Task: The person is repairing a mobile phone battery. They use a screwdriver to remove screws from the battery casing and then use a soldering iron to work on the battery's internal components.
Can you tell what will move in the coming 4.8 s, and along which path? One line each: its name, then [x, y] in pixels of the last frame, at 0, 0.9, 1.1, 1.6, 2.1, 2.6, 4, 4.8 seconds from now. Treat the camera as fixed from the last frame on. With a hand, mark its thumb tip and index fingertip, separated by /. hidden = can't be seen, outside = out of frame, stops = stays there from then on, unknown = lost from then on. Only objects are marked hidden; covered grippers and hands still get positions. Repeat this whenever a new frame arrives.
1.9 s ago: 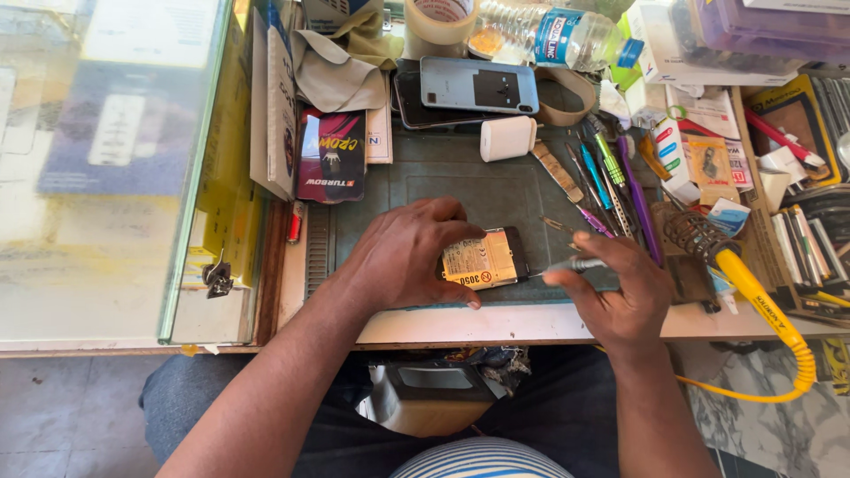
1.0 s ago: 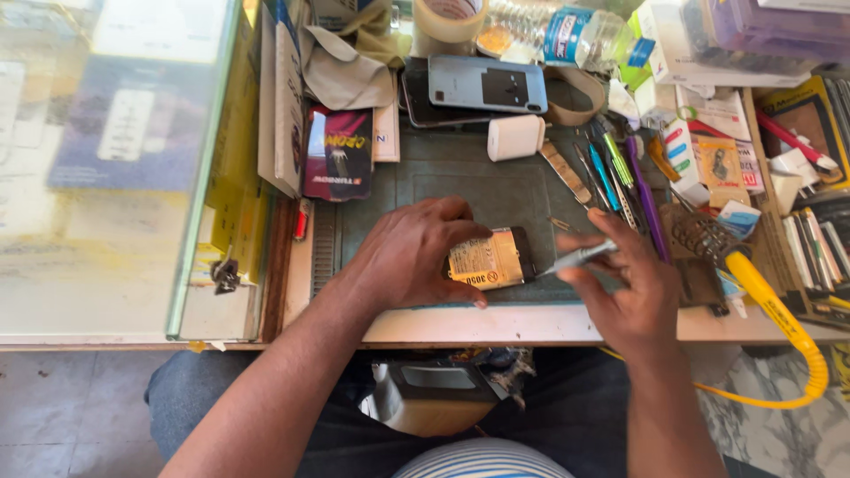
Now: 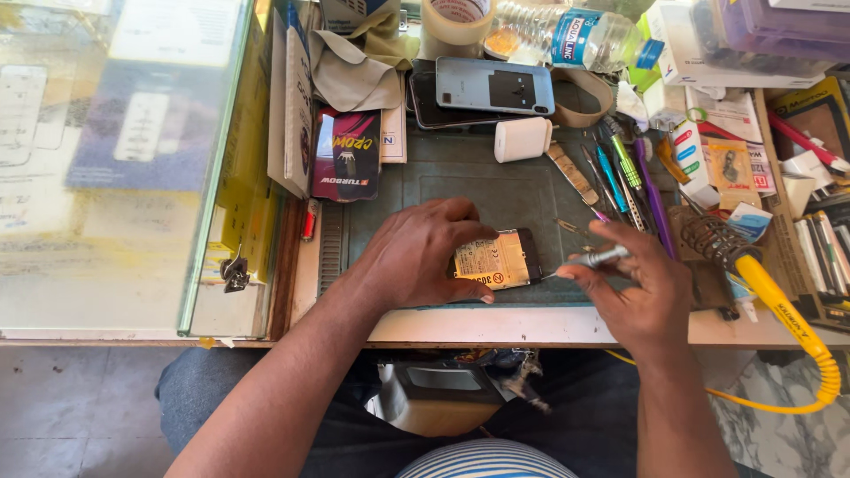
silver precision screwdriver: [591, 260] [586, 261] [614, 210] [589, 65] [590, 72] [583, 87] [513, 153] [530, 267]
left hand: [486, 303]/[492, 235] [485, 300]/[492, 233] [485, 300]/[493, 235] [488, 303]/[493, 241] [486, 291]/[488, 238] [491, 268]/[483, 222] [455, 202]/[454, 196] [471, 272]/[468, 235]
right hand: [572, 274]/[599, 216] [568, 271]/[593, 219] [593, 213]/[636, 162] [566, 69]/[602, 34] [572, 75]/[611, 42] [569, 86]/[610, 48] [498, 166]/[519, 105] [519, 279]/[550, 227]

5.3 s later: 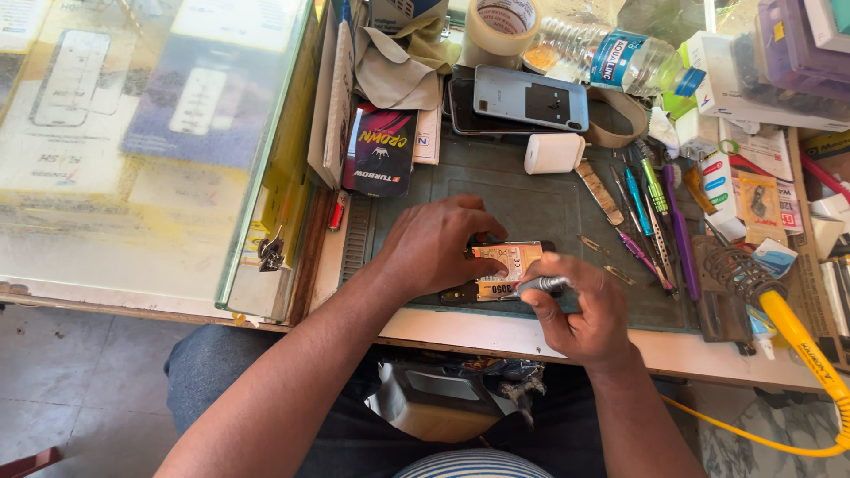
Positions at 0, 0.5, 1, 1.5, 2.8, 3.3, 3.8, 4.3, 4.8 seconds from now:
silver precision screwdriver: [542, 284] [538, 283] [528, 283] [533, 281] [538, 283] [537, 283] [526, 288] [648, 143] [637, 73]
left hand: [497, 276]/[496, 241] [495, 291]/[500, 244] [495, 286]/[501, 241] [496, 287]/[501, 239] [495, 288]/[501, 239] [494, 287]/[499, 242] [492, 286]/[496, 241] [498, 309]/[501, 239] [500, 297]/[504, 238]
right hand: [522, 297]/[546, 255] [522, 300]/[540, 251] [519, 304]/[538, 247] [524, 297]/[543, 247] [524, 297]/[544, 246] [518, 305]/[543, 246] [514, 303]/[528, 261] [619, 151]/[680, 104] [617, 80]/[660, 46]

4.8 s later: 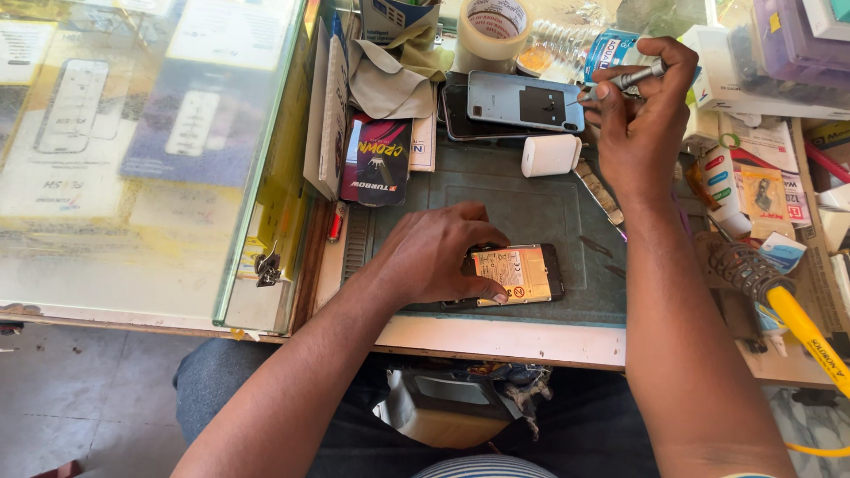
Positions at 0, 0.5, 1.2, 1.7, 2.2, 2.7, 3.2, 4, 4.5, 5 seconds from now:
silver precision screwdriver: [624, 81] [623, 85] [545, 123] [536, 120] [605, 204] [546, 228] [598, 222] [613, 216] [675, 200] [625, 201]
light blue phone back cover: [526, 101] [526, 101] [522, 100] [521, 104] [579, 171] [534, 203] stops
left hand: [497, 304]/[500, 246] [499, 303]/[500, 246] [496, 297]/[497, 246] [496, 298]/[497, 249] [493, 310]/[496, 245] [488, 324]/[494, 246] [492, 303]/[496, 248] [493, 303]/[497, 248] [495, 300]/[497, 249] [498, 283]/[496, 248]
right hand: [606, 88]/[644, 55] [606, 87]/[647, 57] [525, 124]/[534, 119] [520, 125]/[533, 124] [584, 206]/[580, 198] [532, 229]/[536, 220] [590, 228]/[574, 212] [605, 220]/[590, 196] [663, 189]/[650, 189] [618, 193]/[609, 188]

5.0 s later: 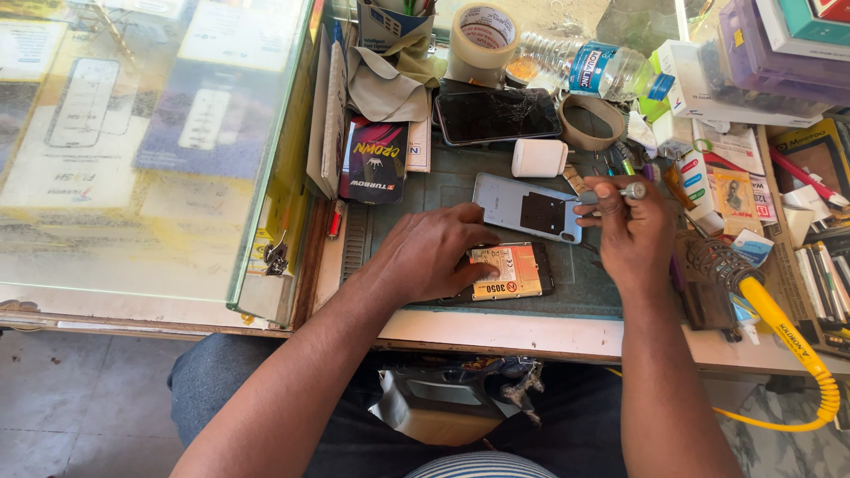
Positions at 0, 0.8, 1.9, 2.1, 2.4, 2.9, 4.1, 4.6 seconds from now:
silver precision screwdriver: [611, 194] [568, 215] [559, 216] [555, 217] [557, 219] [533, 220] [520, 258] [503, 270]
left hand: [493, 273]/[490, 240] [480, 209]/[484, 207] [490, 238]/[491, 231] [489, 240]/[491, 234] [490, 230]/[492, 217] [429, 153]/[450, 159] [453, 260]/[446, 244] [452, 266]/[443, 244]
right hand: [604, 186]/[596, 183] [554, 223]/[577, 191] [545, 226]/[572, 185] [540, 228]/[573, 176] [539, 229]/[582, 173] [512, 233]/[551, 181] [512, 272]/[539, 216] [490, 287]/[511, 236]

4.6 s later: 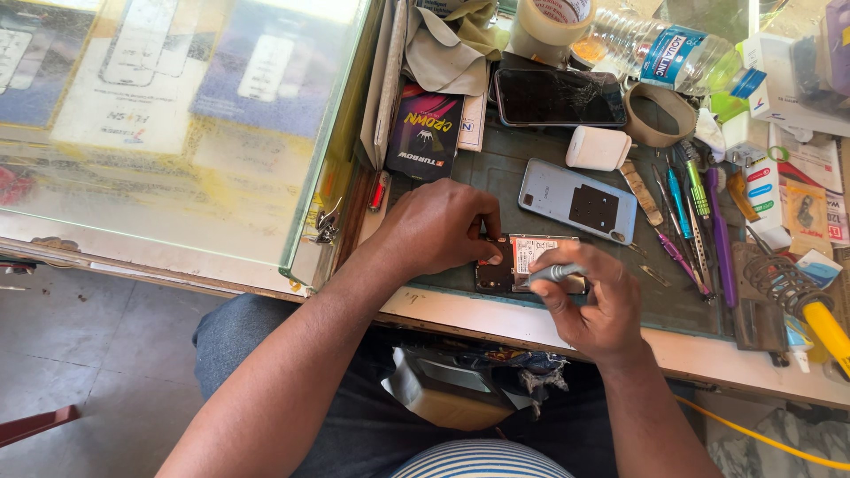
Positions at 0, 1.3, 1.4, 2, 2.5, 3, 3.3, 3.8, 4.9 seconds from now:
silver precision screwdriver: [552, 274] [542, 279] [540, 279] [546, 273] [551, 273] [554, 269] [572, 248] [522, 209] [531, 200]
left hand: [494, 262]/[486, 237] [491, 262]/[485, 235] [490, 262]/[484, 236] [490, 260]/[484, 235] [489, 259]/[485, 235] [467, 248]/[473, 225] [460, 248]/[465, 221] [461, 232]/[465, 228] [462, 252]/[453, 240]
right hand: [535, 289]/[569, 239] [523, 294]/[537, 249] [522, 295]/[538, 248] [534, 287]/[552, 231] [540, 287]/[567, 225] [545, 286]/[581, 217] [555, 264]/[601, 193] [511, 230]/[531, 157] [519, 217]/[546, 147]

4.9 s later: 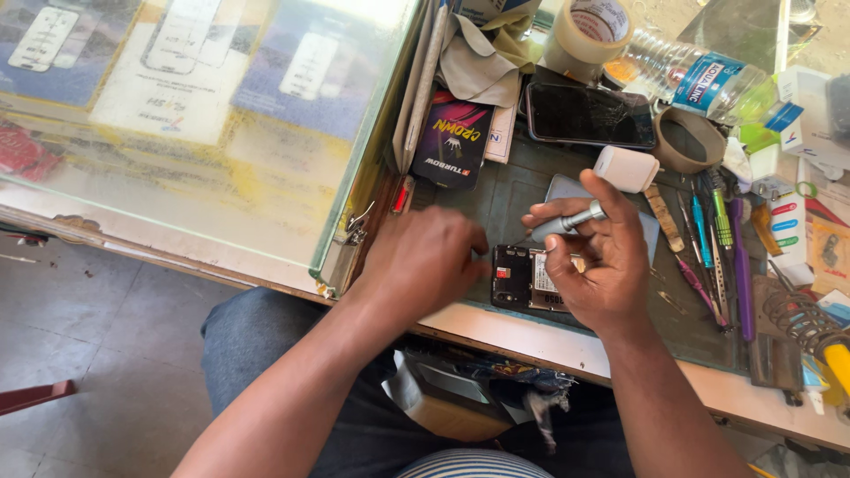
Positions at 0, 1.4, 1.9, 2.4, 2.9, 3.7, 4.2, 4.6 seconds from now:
silver precision screwdriver: [564, 223] [554, 239] [547, 238] [540, 234] [538, 235] [545, 236] [541, 241] [536, 241]
left hand: [487, 269]/[477, 255] [486, 328]/[490, 273] [490, 339]/[492, 277] [493, 331]/[494, 273] [500, 344]/[495, 268] [503, 354]/[490, 287] [505, 352]/[492, 283] [501, 325]/[491, 269]
right hand: [549, 239]/[587, 172] [539, 254]/[571, 192] [525, 258]/[554, 198] [523, 253]/[544, 199] [520, 252]/[539, 196] [523, 254]/[545, 199] [516, 259]/[540, 204] [516, 257]/[540, 203]

